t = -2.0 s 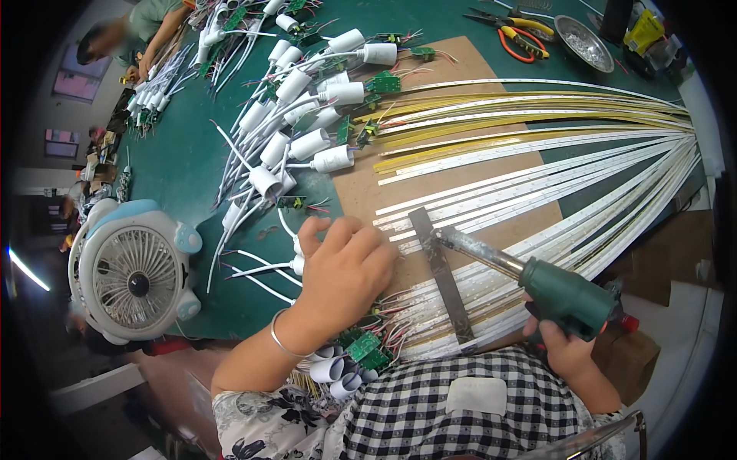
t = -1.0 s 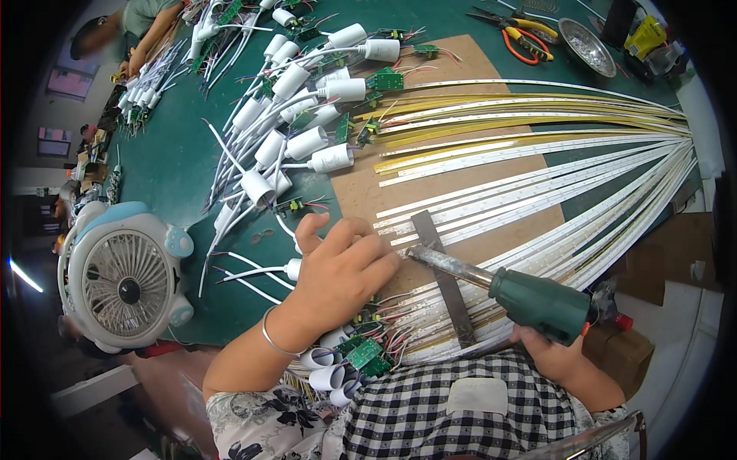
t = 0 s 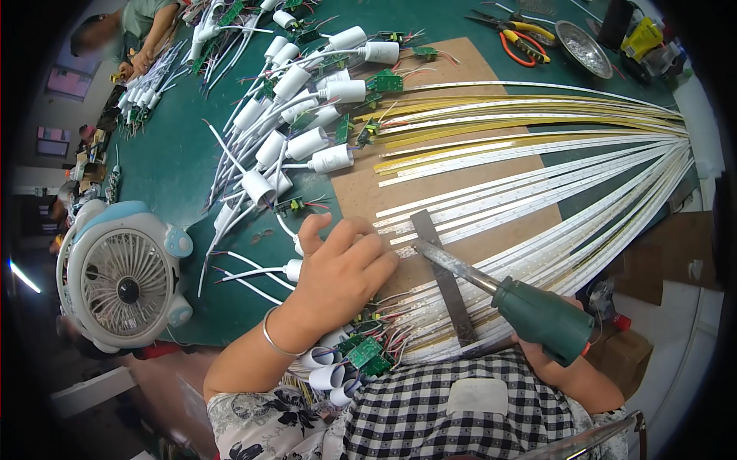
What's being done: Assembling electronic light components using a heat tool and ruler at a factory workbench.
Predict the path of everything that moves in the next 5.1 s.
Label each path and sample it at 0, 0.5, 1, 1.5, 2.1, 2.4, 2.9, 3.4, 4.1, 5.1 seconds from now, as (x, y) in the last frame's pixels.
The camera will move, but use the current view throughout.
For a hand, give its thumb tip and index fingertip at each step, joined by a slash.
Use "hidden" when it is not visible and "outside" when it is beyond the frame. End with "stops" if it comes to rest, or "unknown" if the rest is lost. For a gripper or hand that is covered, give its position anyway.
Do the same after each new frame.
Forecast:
green soldering gun: (521, 305) (509, 308) (505, 305) (506, 303) (504, 303) (509, 303) (512, 305) (505, 303) (505, 301) (570, 291)
left hand: (382, 264)/(390, 259) (381, 262)/(389, 259) (382, 263)/(390, 260) (386, 259)/(389, 256) (384, 261)/(388, 257) (384, 261)/(389, 257) (384, 261)/(388, 256) (383, 261)/(387, 256) (385, 272)/(394, 267) (368, 274)/(385, 259)
right hand: (516, 332)/(510, 315) (509, 347)/(512, 317) (504, 344)/(511, 311) (503, 342)/(515, 304) (501, 340)/(511, 304) (508, 336)/(506, 316) (510, 342)/(517, 307) (503, 343)/(513, 310) (503, 341)/(516, 303) (552, 335)/(554, 290)

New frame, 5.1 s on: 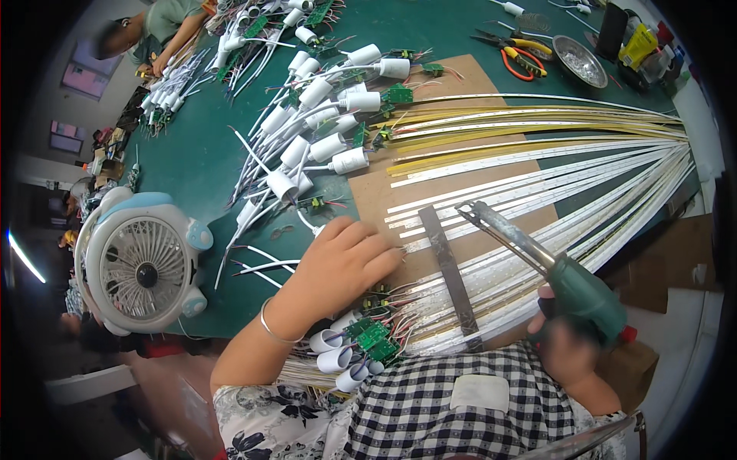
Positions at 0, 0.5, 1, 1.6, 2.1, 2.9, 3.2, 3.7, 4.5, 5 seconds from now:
green soldering gun: (568, 283) (569, 268) (561, 264) (561, 263) (561, 261) (559, 257) (560, 258) (559, 277) (519, 307) (513, 306)
left hand: (380, 268)/(396, 254) (398, 280)/(405, 278) (384, 269)/(416, 264) (384, 278)/(414, 266) (397, 303)/(426, 291) (382, 283)/(403, 270) (384, 278)/(407, 271) (396, 273)/(400, 266) stops
right hand: (552, 325)/(553, 283) (555, 306)/(556, 268) (548, 305)/(552, 267) (554, 301)/(550, 267) (555, 299)/(552, 263) (551, 296)/(549, 260) (553, 298)/(550, 262) (546, 316)/(542, 281) (519, 332)/(516, 320) (509, 346)/(514, 315)

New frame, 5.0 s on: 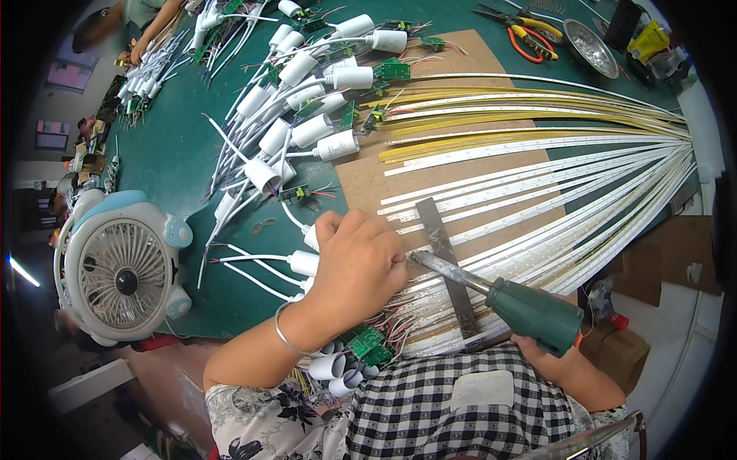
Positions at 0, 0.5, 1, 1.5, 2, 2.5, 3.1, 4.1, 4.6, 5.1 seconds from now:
green soldering gun: (514, 304) (535, 297) (553, 285) (567, 267) (573, 264) (580, 260) (583, 255) (559, 248) (532, 255) (505, 260)
white lamp socket with wired circuit board: (313, 237) (313, 237) (314, 236) (312, 236) (312, 234) (333, 249) (313, 295) stops
white lamp socket with wired circuit board: (263, 176) (263, 176) (263, 176) (263, 176) (263, 176) (263, 176) (237, 196) (295, 205) (292, 212) (292, 212)
left hand: (392, 264)/(391, 264) (394, 263)/(391, 264) (393, 261)/(391, 263) (389, 260)/(390, 260) (389, 261)/(391, 259) (340, 257)/(339, 231) (279, 227)/(277, 211) (370, 234)/(373, 224) (370, 232)/(370, 223) (372, 234)/(377, 226)
right hand: (508, 345)/(514, 313) (519, 331)/(521, 309) (541, 323)/(540, 285) (558, 308)/(557, 265) (562, 305)/(565, 262) (570, 299)/(570, 261) (576, 296)/(571, 259) (552, 291)/(554, 250) (523, 306)/(529, 257) (500, 308)/(506, 276)

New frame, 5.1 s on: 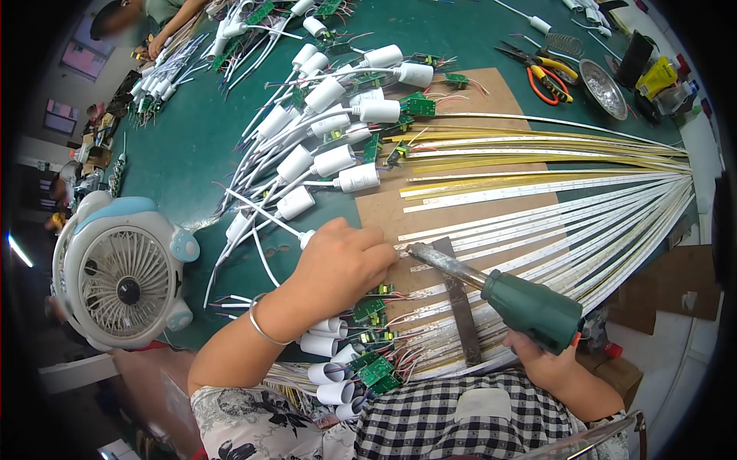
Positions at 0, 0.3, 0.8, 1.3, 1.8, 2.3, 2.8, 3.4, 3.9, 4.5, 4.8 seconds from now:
green soldering gun: (510, 297) (504, 297) (502, 297) (512, 300) (508, 301) (504, 299) (502, 301) (517, 297) (511, 296) (524, 290) (514, 295)

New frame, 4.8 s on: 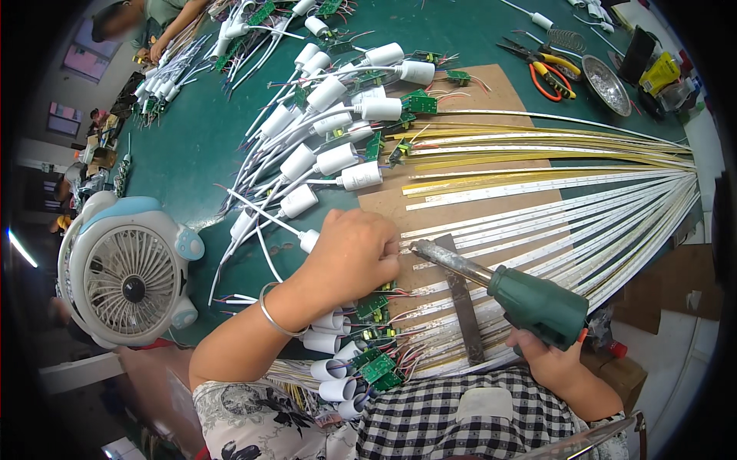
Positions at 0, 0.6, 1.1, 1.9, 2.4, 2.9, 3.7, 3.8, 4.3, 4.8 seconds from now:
green soldering gun: (517, 293) (527, 288) (531, 283) (515, 292) (503, 293) (525, 291) (581, 270) (580, 268) (576, 262) (560, 274)
white lamp socket with wired circuit board: (362, 176) (362, 176) (362, 176) (362, 176) (362, 176) (362, 176) hidden hidden hidden (342, 221)
left hand: (387, 257)/(384, 256) (390, 258)/(385, 253) (391, 257)/(392, 249) (390, 256)/(383, 256) (389, 257)/(382, 257) (390, 257)/(383, 257) (405, 175)/(392, 147) (408, 158)/(402, 121) (411, 225)/(408, 218) (404, 262)/(405, 256)
right hand: (516, 333)/(520, 297) (522, 329)/(528, 285) (526, 326)/(533, 281) (512, 333)/(515, 300) (500, 340)/(506, 313) (522, 331)/(529, 293) (569, 311)/(575, 273) (568, 312)/(574, 272) (566, 305)/(569, 266) (549, 318)/(554, 278)

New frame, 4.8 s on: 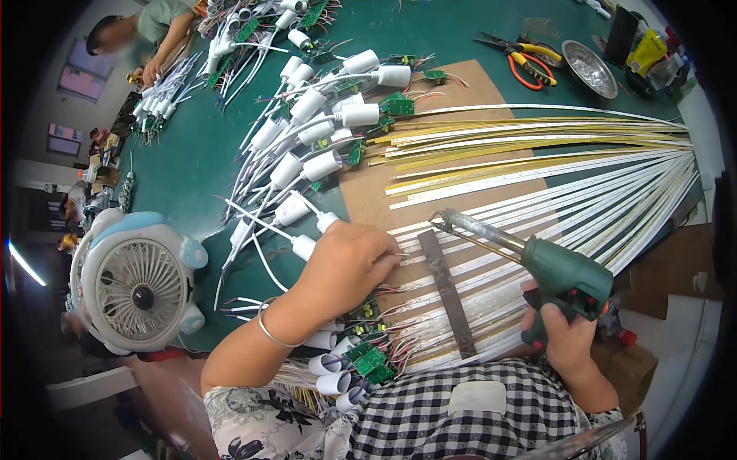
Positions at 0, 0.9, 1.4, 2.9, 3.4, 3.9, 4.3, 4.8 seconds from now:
green soldering gun: (548, 263) (528, 302) (506, 299) (503, 301) (516, 300) (529, 297) (531, 296) (518, 308)
right hand: (539, 308)/(543, 267) (519, 340)/(522, 311) (501, 342)/(519, 308) (499, 345)/(519, 304) (510, 336)/(514, 310) (526, 333)/(527, 302) (517, 340)/(523, 312) (512, 344)/(514, 322)

